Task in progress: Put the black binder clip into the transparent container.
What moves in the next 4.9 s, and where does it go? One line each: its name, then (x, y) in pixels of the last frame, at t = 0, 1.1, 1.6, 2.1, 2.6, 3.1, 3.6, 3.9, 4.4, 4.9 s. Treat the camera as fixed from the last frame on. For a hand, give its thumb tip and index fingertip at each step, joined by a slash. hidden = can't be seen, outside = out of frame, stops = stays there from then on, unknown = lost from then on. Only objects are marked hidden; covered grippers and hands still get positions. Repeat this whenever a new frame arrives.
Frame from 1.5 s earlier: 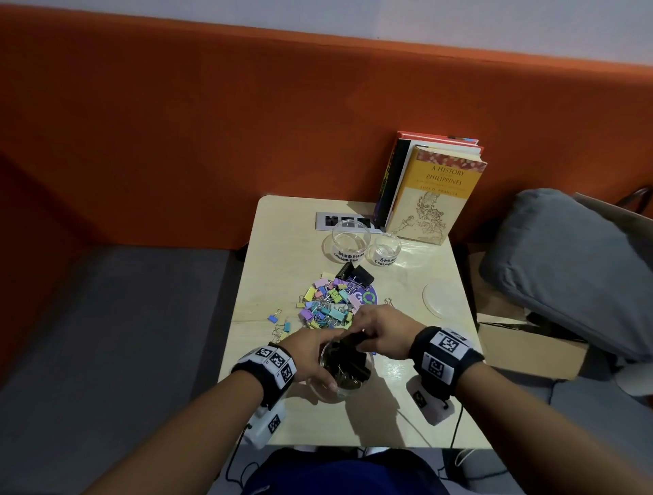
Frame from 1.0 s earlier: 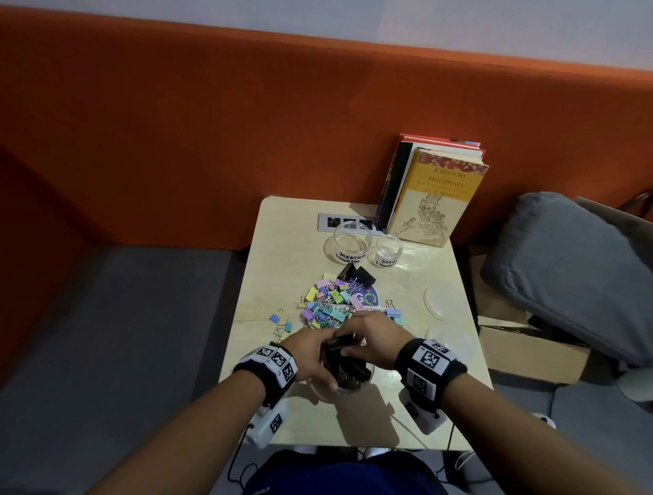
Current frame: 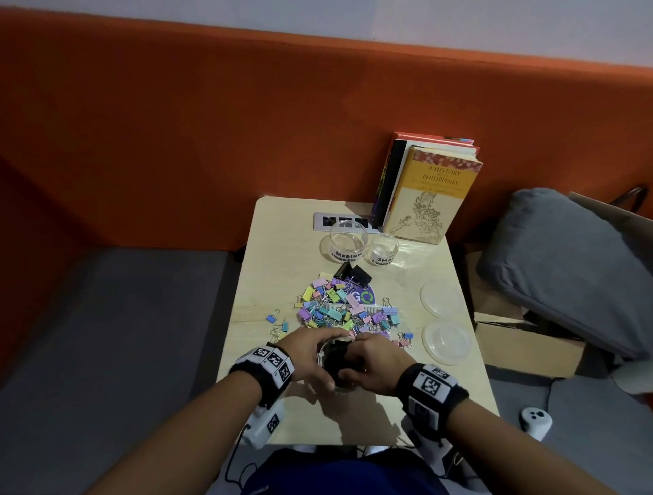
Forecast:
clear container labeled LARGE: (338, 365) (334, 368) (338, 368) (363, 372) (373, 369) (373, 369) (372, 368) (373, 369) (369, 372) (378, 375)
black binder clip: (343, 272) (343, 272) (343, 272) (343, 272) (343, 272) (349, 272) (349, 275) (349, 259) (369, 338) (379, 360)
left hand: (331, 389)/(346, 335) (329, 389)/(344, 335) (329, 388)/(345, 335) (347, 330)/(346, 313) (343, 273)/(335, 274) (342, 274)/(340, 272) (346, 278)/(348, 261) (348, 263)/(351, 253) (374, 348)/(376, 331) (374, 379)/(378, 368)
right hand: (342, 375)/(349, 366) (338, 366)/(329, 365) (356, 368)/(350, 338) (371, 400)/(370, 336) (382, 393)/(377, 330) (383, 393)/(377, 332) (382, 394)/(377, 332) (382, 395)/(377, 331) (373, 394)/(372, 330) (375, 395)/(372, 329)

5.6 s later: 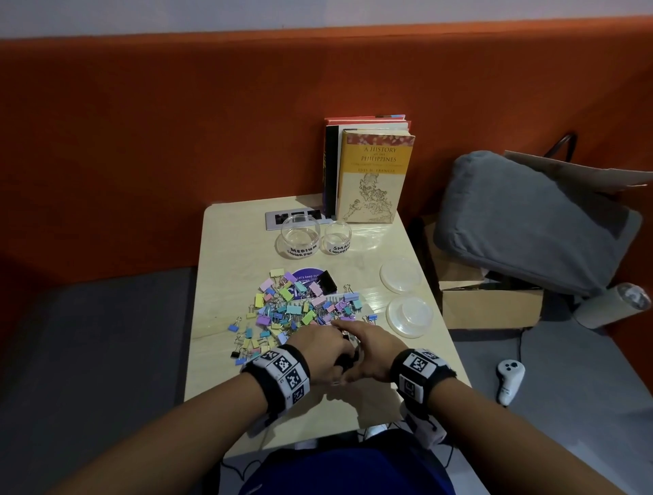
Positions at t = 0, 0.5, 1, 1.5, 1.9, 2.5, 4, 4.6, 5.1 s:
clear container labeled LARGE: (348, 360) (347, 360) (347, 361) (350, 360) (347, 355) (340, 358) (309, 360) stops
black binder clip: (326, 283) (326, 283) (326, 283) (326, 283) (326, 283) (326, 283) (341, 273) (335, 322) (320, 345)
left hand: (344, 365)/(350, 354) (340, 358)/(346, 351) (350, 348)/(349, 339) (344, 359)/(341, 353) (344, 371)/(349, 356) (332, 369)/(331, 327) (307, 383)/(313, 319) (315, 383)/(313, 320) (313, 383)/(312, 324)
right hand: (343, 382)/(333, 317) (342, 381)/(333, 316) (345, 383)/(337, 338) (342, 381)/(337, 317) (342, 384)/(338, 318) (339, 386)/(338, 321) (336, 281)/(338, 265) (335, 338)/(325, 314) (322, 358)/(303, 338)

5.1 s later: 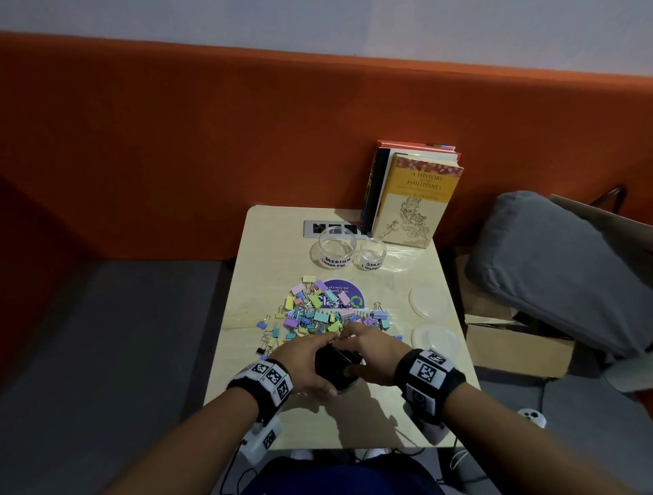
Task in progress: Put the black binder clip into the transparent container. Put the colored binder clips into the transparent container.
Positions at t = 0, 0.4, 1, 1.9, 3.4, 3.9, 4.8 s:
clear container labeled LARGE: (337, 368) (336, 369) (338, 376) (341, 372) (286, 248) stops
left hand: (336, 393)/(340, 334) (337, 393)/(340, 331) (330, 352)/(333, 336) (321, 403)/(335, 338) (274, 253)/(271, 228) (273, 253)/(266, 227) (317, 258)/(329, 250)
right hand: (348, 369)/(331, 346) (354, 358)/(349, 353) (353, 359)/(352, 354) (358, 405)/(350, 339) (298, 257)/(293, 226) (300, 256)/(299, 220) (372, 274)/(369, 272)

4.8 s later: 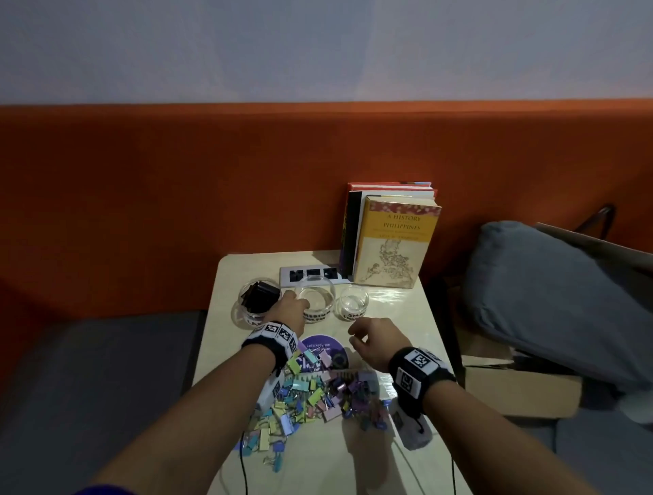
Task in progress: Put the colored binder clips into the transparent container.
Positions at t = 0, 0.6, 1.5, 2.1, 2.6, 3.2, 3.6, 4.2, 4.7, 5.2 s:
clear container labeled MEDIUM: (314, 299) (326, 314) (351, 462) (336, 461) (332, 457) stops
light blue binder clip: hidden hidden (288, 420) (289, 416) (321, 448) (315, 463) stops
left hand: (293, 316)/(306, 304) (313, 332)/(312, 328) (278, 426)/(282, 413) (286, 428)/(287, 408) (317, 465)/(317, 440) (317, 489)/(326, 414) (321, 489)/(325, 415) (319, 487)/(326, 414) (323, 490)/(320, 415) (328, 488)/(319, 413)
right hand: (351, 335)/(350, 330) (330, 339)/(344, 288) outside/(354, 423) outside/(343, 426) outside/(340, 423) outside/(334, 426) (356, 480)/(352, 440) (384, 436)/(381, 430) (364, 421)/(359, 410) (371, 427)/(362, 417)

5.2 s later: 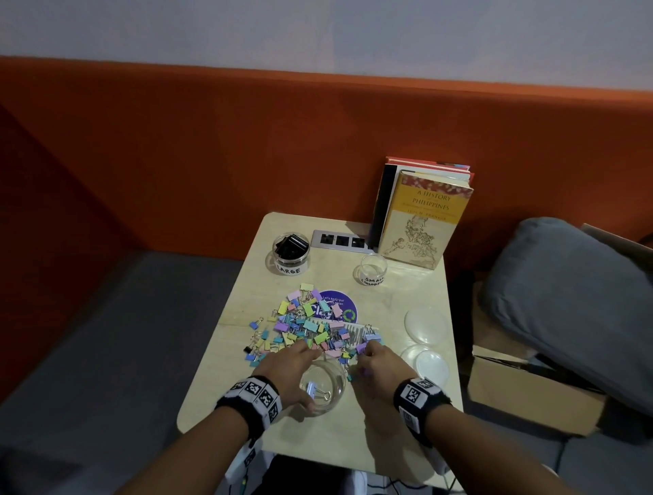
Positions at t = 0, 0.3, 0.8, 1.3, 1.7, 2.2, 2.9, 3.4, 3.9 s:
purple binder clip: (361, 348) (362, 348) (362, 363) (316, 373) stops
periwinkle binder clip: (371, 337) (371, 337) (371, 338) (370, 339) (370, 341) (365, 338) (329, 374) stops
left hand: (314, 402)/(320, 346) (316, 402)/(321, 345) (316, 403)/(320, 346) (315, 405)/(320, 346) (315, 403)/(320, 346) (315, 405)/(319, 347) (322, 414)/(326, 360) (280, 362)/(283, 336) (258, 369)/(270, 348)
right hand: (363, 370)/(358, 363) (363, 363)/(368, 367) (363, 365)/(359, 361) (386, 348)/(378, 346) (374, 354)/(364, 335) (361, 345)/(361, 336) (326, 414)/(323, 346) stops

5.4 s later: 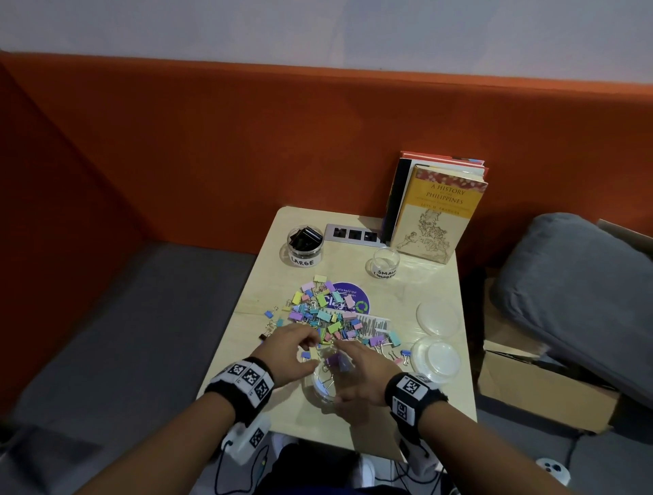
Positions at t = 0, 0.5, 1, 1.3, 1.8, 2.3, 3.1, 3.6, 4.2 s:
clear container labeled MEDIUM: (333, 377) (337, 373) (338, 377) (338, 378) (339, 375) (338, 378) (339, 377) (340, 374) (360, 378)
yellow binder clip: (313, 352) (327, 367) (340, 381) (340, 381) hidden hidden hidden hidden hidden
teal binder clip: (394, 338) (394, 338) (391, 337) (389, 344) (346, 369) (342, 390) (342, 390) hidden hidden
purple binder clip: (377, 341) (377, 341) (377, 341) (377, 341) (377, 340) (377, 340) (372, 339) (339, 372) hidden
left hand: (318, 360)/(320, 342) (329, 392)/(340, 341) (330, 389)/(336, 338) (330, 389)/(336, 338) (330, 390)/(338, 340) (328, 390)/(337, 339) (329, 388)/(336, 337) (330, 391)/(337, 340) (308, 342)/(317, 333)
right hand: (336, 395)/(337, 337) (336, 397)/(332, 344) (394, 343)/(381, 324) (401, 349)/(390, 336) (353, 369)/(346, 348) (388, 342)/(382, 333) (368, 339)/(377, 338) (346, 387)/(342, 344) (363, 408)/(366, 349)

